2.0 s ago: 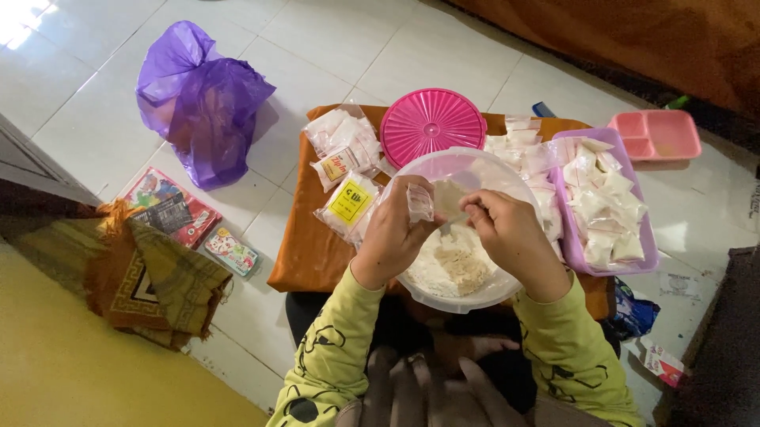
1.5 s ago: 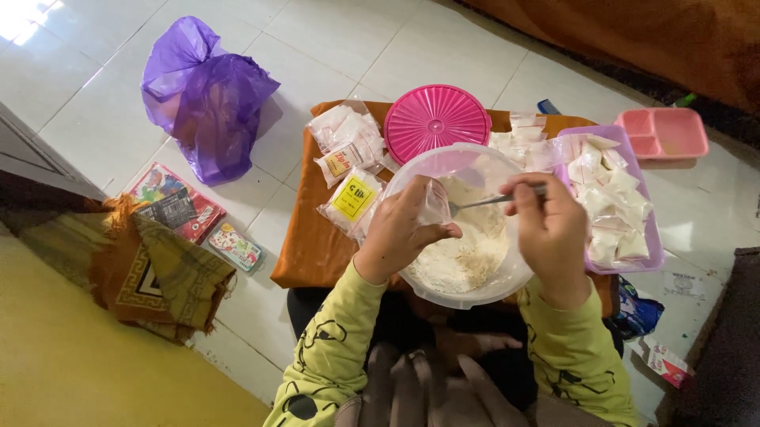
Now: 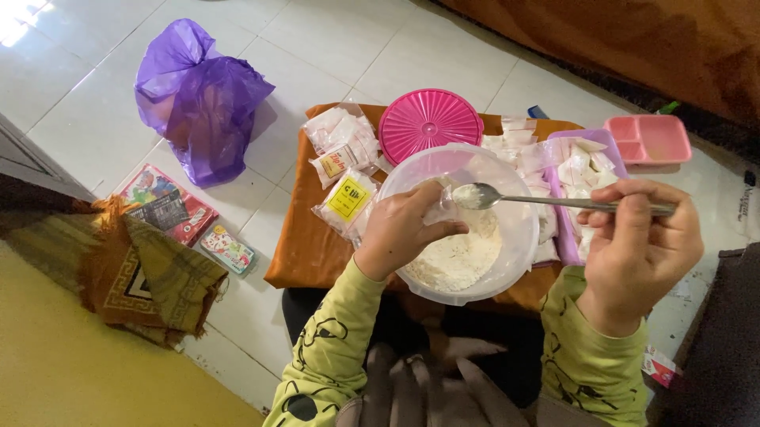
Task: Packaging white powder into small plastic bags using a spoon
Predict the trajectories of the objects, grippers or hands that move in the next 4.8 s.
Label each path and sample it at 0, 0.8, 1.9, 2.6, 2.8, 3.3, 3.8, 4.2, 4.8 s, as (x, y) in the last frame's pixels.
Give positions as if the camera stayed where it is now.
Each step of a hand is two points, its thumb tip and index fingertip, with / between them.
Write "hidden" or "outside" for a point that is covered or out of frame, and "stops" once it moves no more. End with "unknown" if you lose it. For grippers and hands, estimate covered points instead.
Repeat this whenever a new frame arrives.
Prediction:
long metal spoon: (546, 200) (501, 230) (456, 235) (527, 200) (544, 199) (545, 213) (501, 224) (548, 204) (475, 216)
right hand: (631, 193)/(629, 187) (571, 308)/(577, 295) (464, 213)/(462, 215) (573, 187)/(572, 182) (612, 187)/(605, 182) (615, 207)/(611, 205) (560, 254)/(556, 255) (634, 231)/(631, 223) (483, 202)/(479, 202)

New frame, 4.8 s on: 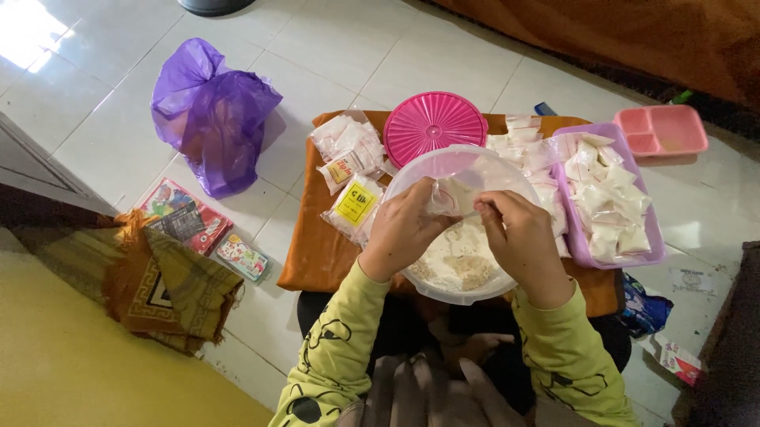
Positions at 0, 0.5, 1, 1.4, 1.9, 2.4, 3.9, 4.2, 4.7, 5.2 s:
long metal spoon: (470, 215) (463, 233) (475, 221) (498, 210) (538, 194) (555, 197) (458, 222) (451, 236) (485, 204) (545, 184)
right hand: (478, 200)/(474, 201) (471, 213)/(466, 214) (496, 193)/(484, 199) (534, 189)/(522, 187) (600, 187)/(592, 184) (641, 193)/(635, 188) (464, 208)/(457, 207) (460, 218)/(454, 218) (514, 185)/(506, 182) (608, 177)/(609, 174)

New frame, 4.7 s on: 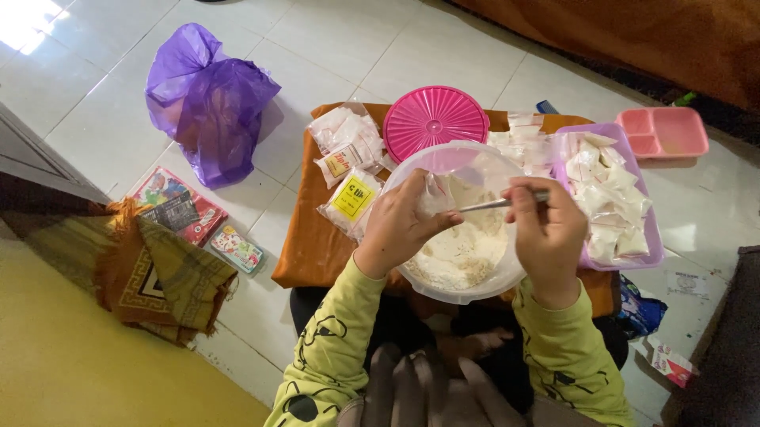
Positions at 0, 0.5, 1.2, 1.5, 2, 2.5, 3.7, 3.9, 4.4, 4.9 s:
long metal spoon: (489, 204) (551, 186) (569, 189) (562, 201) (487, 223) (540, 207) (490, 205) (525, 197) (560, 197) (560, 201)
right hand: (519, 186)/(511, 182) (616, 180)/(617, 177) (653, 185)/(648, 183) (642, 198)/(636, 194) (530, 236)/(532, 234) (621, 238)/(620, 234) (520, 187)/(510, 183) (575, 189)/(574, 179) (626, 190)/(625, 185) (642, 199)/(639, 190)

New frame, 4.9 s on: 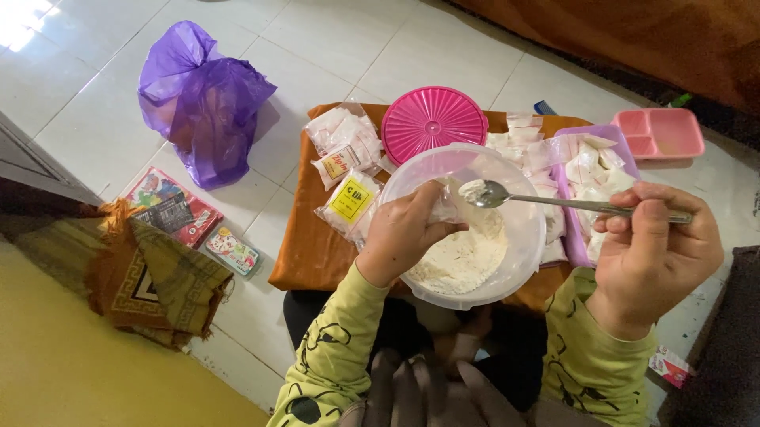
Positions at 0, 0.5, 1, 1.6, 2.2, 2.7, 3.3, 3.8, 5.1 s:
long metal spoon: (565, 203) (481, 233) (557, 202) (463, 220) (482, 210) (548, 186) (559, 195) (504, 226) (484, 203)
small clear plastic bag: (446, 204) (443, 205) (437, 202) (431, 202) (431, 199) (432, 200) (442, 201) (444, 203) (425, 201)
left hand: (466, 226)/(438, 191) (465, 231)/(440, 194) (464, 240)/(439, 191) (464, 226)/(434, 185) (462, 216)/(433, 184) (450, 215)/(432, 183) (452, 222)/(434, 191) (454, 221)/(438, 199) (460, 218)/(432, 175)
right hand: (650, 202)/(648, 193) (522, 269)/(525, 264) (659, 244)/(669, 235) (465, 206)/(462, 206) (500, 188)/(489, 186) (620, 176)/(615, 168) (653, 198)/(648, 188) (565, 257)/(569, 256) (525, 187)/(514, 182)

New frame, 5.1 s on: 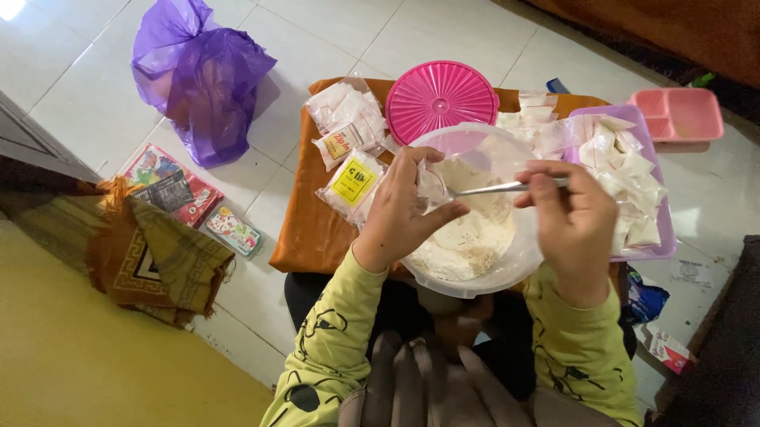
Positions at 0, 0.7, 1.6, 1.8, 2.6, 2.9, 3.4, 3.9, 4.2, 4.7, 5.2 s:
long metal spoon: (493, 189) (572, 184) (547, 195) (550, 182) (466, 213) (466, 215) (531, 189) (575, 180) (578, 187) (501, 221) (553, 182)
small clear plastic bag: (431, 185) (448, 182) (447, 182) (447, 183) (444, 181) (444, 181) (443, 181) (453, 186) (454, 187) (450, 192) (444, 183)
left hand: (468, 203)/(439, 157) (452, 200)/(450, 163) (451, 204)/(443, 170) (453, 203)/(445, 166) (455, 205)/(446, 171) (455, 206)/(446, 170) (464, 201)/(450, 172) (471, 213)/(442, 188) (471, 215)/(447, 181) (472, 218)/(446, 187) (465, 209)/(445, 179)
right hand: (537, 172)/(525, 167) (672, 188)/(677, 179) (657, 250)/(654, 250) (635, 204)/(631, 194) (479, 203)/(469, 195) (487, 197)/(474, 194) (585, 174)/(578, 166) (664, 173)/(660, 165) (671, 181)/(669, 173) (557, 252)/(558, 249) (644, 212)/(638, 198)

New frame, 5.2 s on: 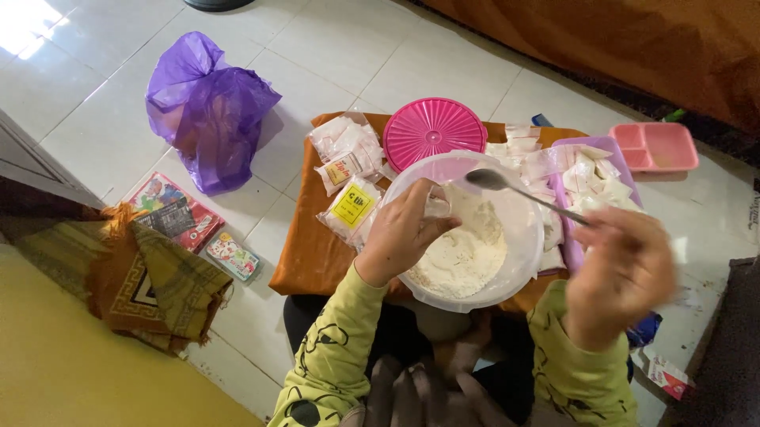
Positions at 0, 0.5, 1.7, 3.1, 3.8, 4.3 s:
long metal spoon: (534, 199) (462, 222) (542, 195) (561, 201) (498, 232) (472, 211)
right hand: (614, 223)/(609, 212) (462, 207)/(454, 204) (604, 190)/(599, 183) (650, 195)/(649, 192) (560, 273)/(562, 272) (490, 200)/(484, 200)

